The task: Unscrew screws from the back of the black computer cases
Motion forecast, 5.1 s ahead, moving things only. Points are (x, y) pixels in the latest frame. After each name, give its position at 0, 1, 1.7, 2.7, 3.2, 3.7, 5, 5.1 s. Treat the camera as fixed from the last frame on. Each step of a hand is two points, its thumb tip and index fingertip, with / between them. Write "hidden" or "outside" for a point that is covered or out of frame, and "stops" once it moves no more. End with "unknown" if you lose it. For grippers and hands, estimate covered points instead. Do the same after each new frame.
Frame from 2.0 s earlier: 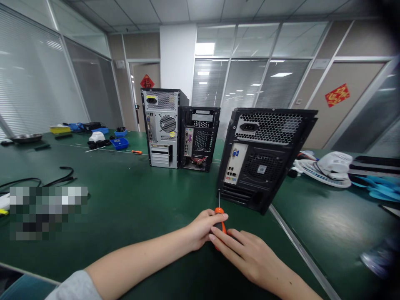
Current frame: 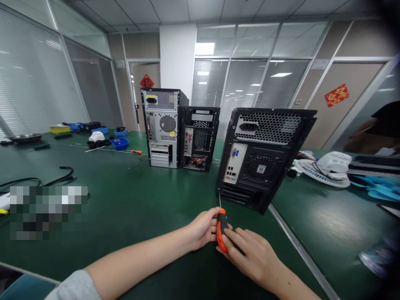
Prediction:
left hand: (218, 208)/(226, 218) (222, 215)/(229, 215) (220, 215)/(226, 213) (222, 214)/(224, 213) (224, 214)/(222, 213) (228, 213)/(220, 214) (231, 219)/(222, 218) (230, 216)/(223, 218)
right hand: (227, 244)/(222, 241) (223, 242)/(228, 245) (223, 245)/(225, 238) (223, 247)/(218, 236) (225, 245)/(213, 236) (230, 248)/(210, 239) (226, 253)/(210, 244) (226, 253)/(211, 244)

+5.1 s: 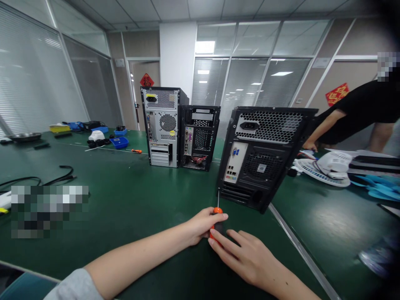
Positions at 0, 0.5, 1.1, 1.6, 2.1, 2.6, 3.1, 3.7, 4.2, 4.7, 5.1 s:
left hand: (231, 216)/(223, 217) (223, 206)/(225, 218) (217, 206)/(226, 214) (217, 208)/(226, 213) (218, 211)/(227, 212) (220, 213)/(228, 210) (220, 213)/(226, 210) (221, 214)/(224, 211) (222, 211)/(222, 210) stops
right hand: (226, 252)/(211, 243) (227, 247)/(215, 242) (226, 249)/(218, 246) (227, 246)/(224, 251) (229, 246)/(230, 257) (227, 245)/(231, 257) (224, 242)/(225, 244) (228, 245)/(214, 237) (230, 245)/(211, 238) (230, 246)/(210, 239) (229, 247)/(208, 237)

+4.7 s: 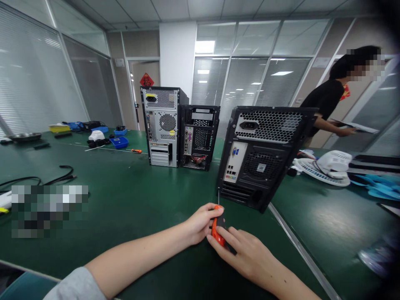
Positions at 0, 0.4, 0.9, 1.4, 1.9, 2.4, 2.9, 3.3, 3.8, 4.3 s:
left hand: (221, 210)/(220, 209) (224, 210)/(219, 209) (226, 210)/(220, 210) (229, 212)/(219, 211) (230, 211)/(221, 213) (216, 206)/(226, 211) (219, 208)/(227, 211) (218, 209)/(228, 211) (221, 211)/(228, 209) (220, 212)/(226, 209)
right hand: (229, 244)/(209, 238) (229, 245)/(207, 236) (228, 245)/(207, 236) (227, 247)/(209, 239) (226, 247)/(212, 240) (228, 243)/(218, 241) (230, 242)/(222, 241) (228, 240)/(223, 240) (226, 237)/(229, 246) (221, 244)/(220, 236)

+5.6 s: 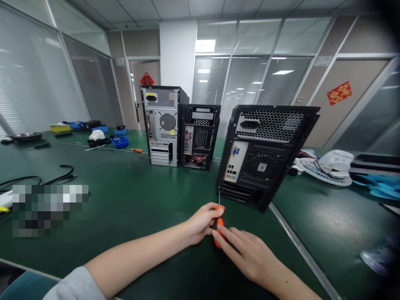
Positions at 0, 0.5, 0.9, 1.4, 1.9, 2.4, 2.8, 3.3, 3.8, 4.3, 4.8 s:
left hand: (224, 211)/(222, 209) (227, 211)/(222, 210) (231, 211)/(223, 211) (232, 211)/(222, 210) (234, 212)/(221, 209) (230, 214)/(220, 209) (232, 214)/(222, 211) (216, 202)/(228, 206) (220, 209)/(227, 205) stops
right hand: (230, 247)/(214, 233) (232, 245)/(217, 234) (229, 243)/(218, 235) (224, 239)/(217, 233) (219, 238)/(218, 233) (216, 237)/(217, 236) (216, 236)/(219, 238) (220, 233)/(225, 239) (222, 235)/(227, 239) (218, 242)/(218, 235) (227, 242)/(209, 234)

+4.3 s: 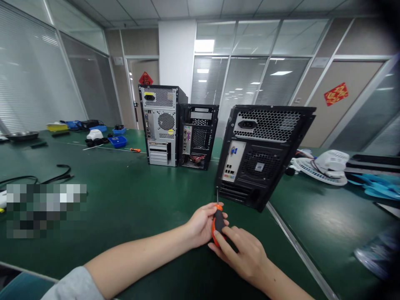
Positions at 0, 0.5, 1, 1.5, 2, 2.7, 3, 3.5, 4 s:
right hand: (214, 241)/(214, 234) (223, 242)/(206, 234) (226, 245)/(207, 236) (227, 248)/(207, 234) (227, 247)/(210, 234) (223, 244)/(213, 236) (218, 240)/(213, 237) stops

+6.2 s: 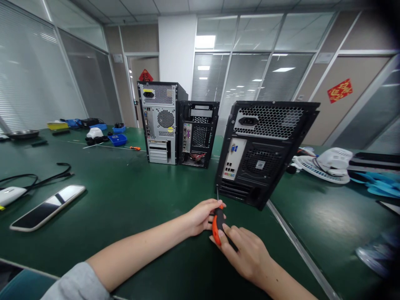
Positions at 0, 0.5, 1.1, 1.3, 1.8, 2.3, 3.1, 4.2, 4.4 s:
right hand: (219, 237)/(218, 237) (219, 236)/(222, 240) (221, 234)/(224, 236) (220, 233)/(219, 228) (219, 232)/(223, 229) (221, 239)/(211, 231) (230, 240)/(211, 230) stops

